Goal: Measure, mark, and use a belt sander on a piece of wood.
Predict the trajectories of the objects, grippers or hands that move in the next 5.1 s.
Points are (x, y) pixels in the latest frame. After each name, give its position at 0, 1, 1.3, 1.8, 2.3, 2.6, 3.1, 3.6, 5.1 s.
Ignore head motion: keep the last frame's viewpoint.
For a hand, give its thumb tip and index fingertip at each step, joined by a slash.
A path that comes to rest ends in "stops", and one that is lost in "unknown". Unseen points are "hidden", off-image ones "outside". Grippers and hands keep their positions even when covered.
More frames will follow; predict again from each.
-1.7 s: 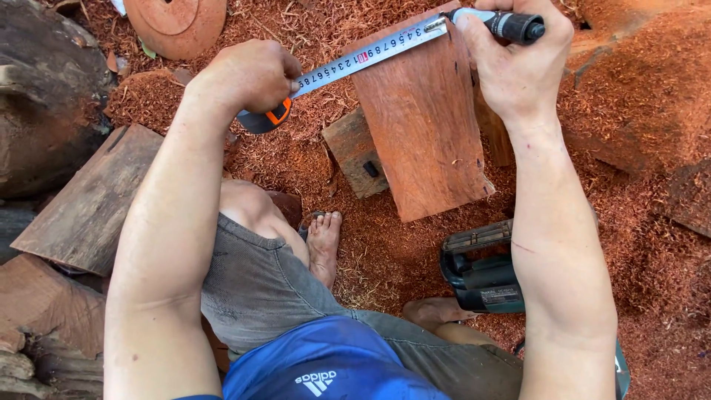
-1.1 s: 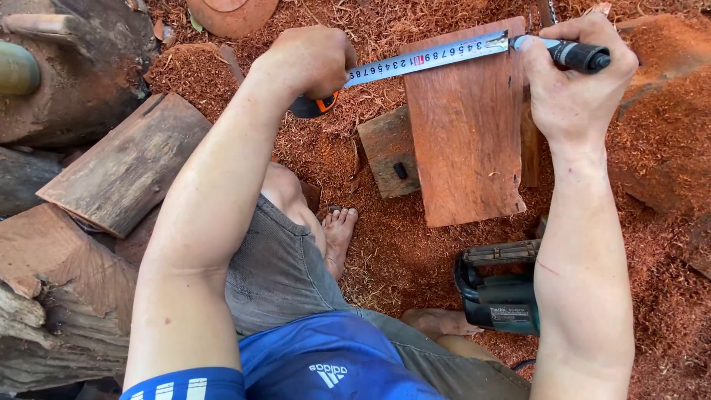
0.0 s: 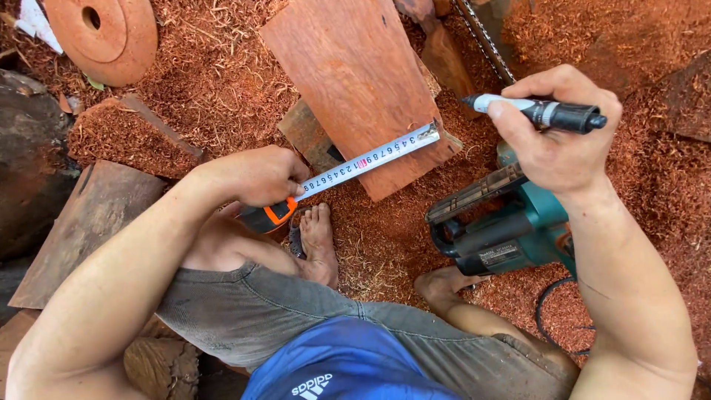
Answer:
orange and black tape measure: (270, 212) (290, 209) (238, 155) (269, 149) stops
black and white marker pen: (535, 111) (528, 104) (583, 72) (578, 110) (433, 194) (391, 183) (378, 186) (280, 143) (296, 95)
small black marker cap: (334, 153) (334, 153) (334, 153) (334, 153) (317, 145) (326, 164) (329, 174) (309, 141) (254, 87)
reddish wood block: (358, 89) (358, 89) (358, 89) (358, 89) (358, 89) (358, 89) (358, 89) (358, 89) (433, 38)
left hand: (299, 195)/(301, 191) (305, 189)/(310, 188) (248, 126)/(266, 122) (341, 155)/(334, 130) (320, 137)/(321, 134) (323, 156)/(328, 150) (320, 168)/(329, 164) (258, 143)/(259, 137) (429, 79)/(351, 50)
right hand: (496, 100)/(513, 94) (489, 101)/(504, 94) (540, 86)/(550, 56) (522, 150)/(564, 93) (416, 211)/(418, 181) (375, 198)/(372, 172) (358, 196)/(352, 174) (361, 204)/(364, 163) (456, 99)/(469, 50)

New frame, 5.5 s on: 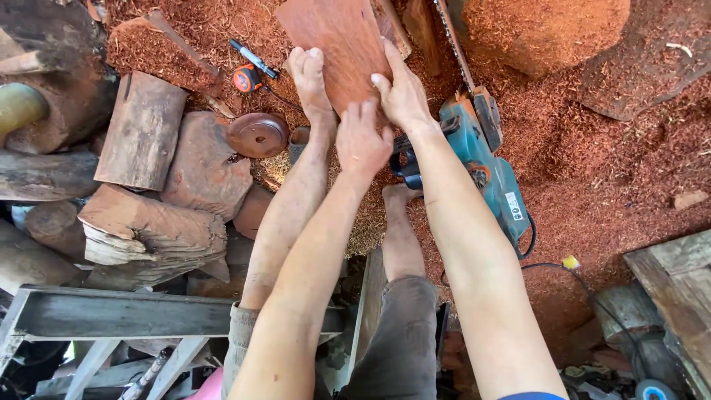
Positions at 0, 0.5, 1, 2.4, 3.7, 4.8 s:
reddish wood block: (339, 47) (371, 106) stops
teal electric chainsaw: (475, 156) (510, 149) (473, 171) (431, 172) stops
left hand: (387, 127)/(372, 106) (519, 146)/(468, 119) (490, 180)/(470, 180) (432, 179)/(423, 183) (432, 176)/(420, 175) (433, 172)/(408, 174)
right hand: (375, 77)/(388, 35) (524, 214)/(549, 203) (469, 235)/(486, 220) (442, 231)/(447, 218) (441, 235)/(447, 224) (441, 236)/(447, 228)

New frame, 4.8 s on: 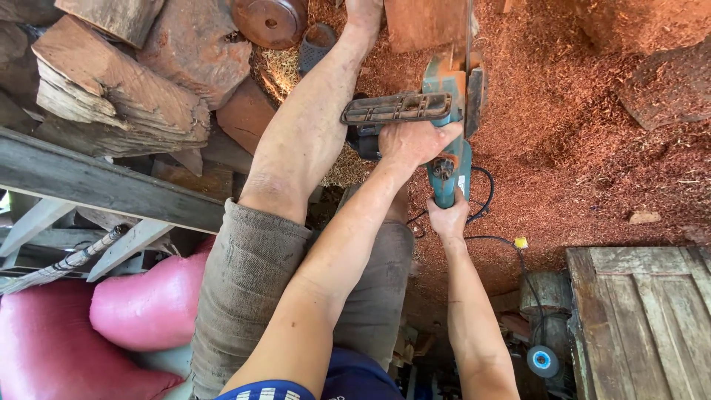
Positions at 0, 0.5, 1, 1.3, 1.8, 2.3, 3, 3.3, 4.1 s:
left hand: (460, 128)/(426, 120) (457, 126)/(425, 117) (456, 123)/(424, 117) (455, 122)/(422, 114) (454, 119)/(420, 119) (457, 139)/(411, 110) (416, 140)/(406, 128) (419, 142)/(407, 132) (426, 143)/(407, 131)

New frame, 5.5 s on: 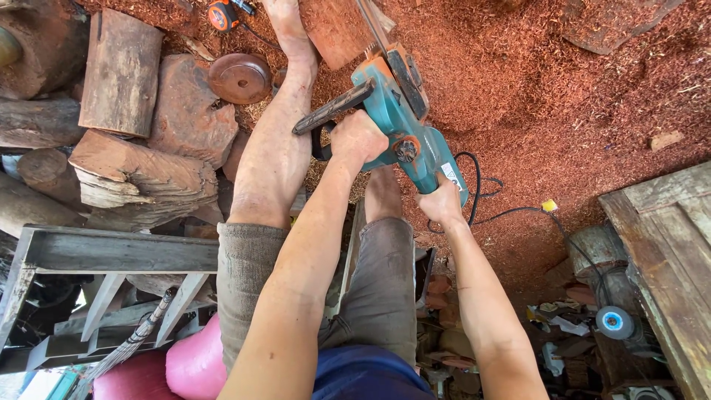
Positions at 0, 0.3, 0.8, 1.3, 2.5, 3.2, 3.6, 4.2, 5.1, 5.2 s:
teal electric chainsaw: (396, 113) (395, 114) (395, 113) (395, 114) (394, 113) (395, 114) (397, 112) (417, 120) (416, 108) (416, 109)
left hand: (379, 137)/(366, 134) (378, 138)/(365, 133) (378, 137)/(365, 133) (375, 138)/(365, 134) (375, 137)/(366, 133) (375, 135)/(365, 131) (379, 131)/(370, 127) (410, 141)/(401, 135) (400, 131)/(391, 122) (403, 130)/(391, 118)
right hand: (420, 195)/(429, 179) (420, 196)/(429, 180) (421, 196)/(429, 179) (419, 196)/(430, 180) (419, 196)/(429, 180) (419, 197)/(429, 181) (420, 190)/(428, 174) (443, 184)/(453, 168) (442, 177)/(448, 160) (441, 178)/(446, 160)

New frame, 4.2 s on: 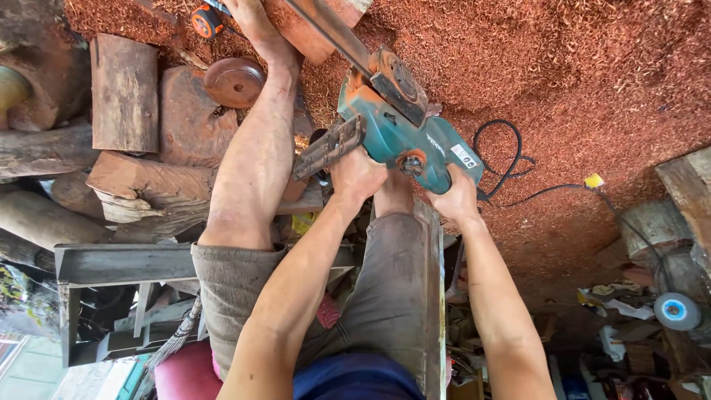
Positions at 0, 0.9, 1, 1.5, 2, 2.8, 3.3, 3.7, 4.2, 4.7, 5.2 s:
teal electric chainsaw: (391, 124) (392, 109) stops
left hand: (379, 150)/(372, 144) (372, 139)/(364, 129) (375, 138)/(363, 125) (385, 137)/(364, 117) (383, 138)/(360, 114) (387, 135)/(365, 114) (387, 136)/(366, 121) (386, 134)/(365, 118) stops
right hand: (430, 187)/(440, 169) (429, 178)/(437, 159) (429, 179)/(435, 159) (430, 179)/(435, 156) (431, 179)/(437, 155) (432, 178)/(436, 156) (434, 176)/(436, 155) (432, 174)/(437, 152) (431, 174)/(433, 154) stops

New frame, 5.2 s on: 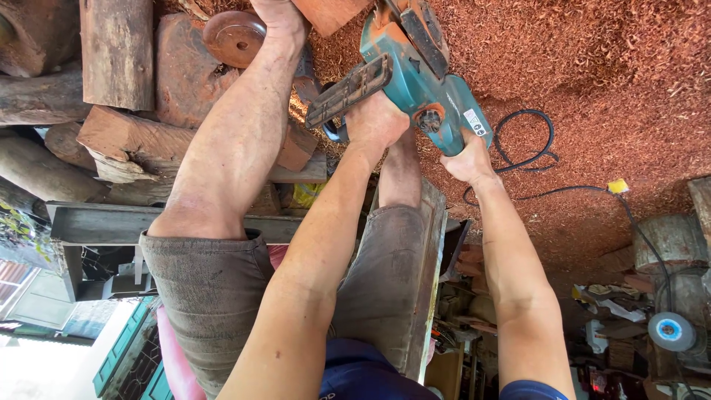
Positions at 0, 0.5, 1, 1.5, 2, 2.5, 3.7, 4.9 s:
teal electric chainsaw: (413, 80) (412, 80) (413, 79) (410, 78) (411, 78) (410, 78) (412, 77) (466, 51)
left hand: (404, 106)/(383, 85) (400, 106)/(378, 81) (403, 101)/(382, 80) (401, 103)/(382, 85) (402, 103)/(382, 79) (399, 103)/(382, 77) (398, 105)/(382, 83) (431, 77)/(427, 51)
right hand: (444, 157)/(449, 132) (442, 157)/(447, 133) (442, 151)/(446, 129) (442, 150)/(446, 127) (441, 150)/(444, 126) (441, 148)/(446, 126) (442, 146)/(449, 124) (479, 140)/(501, 120)

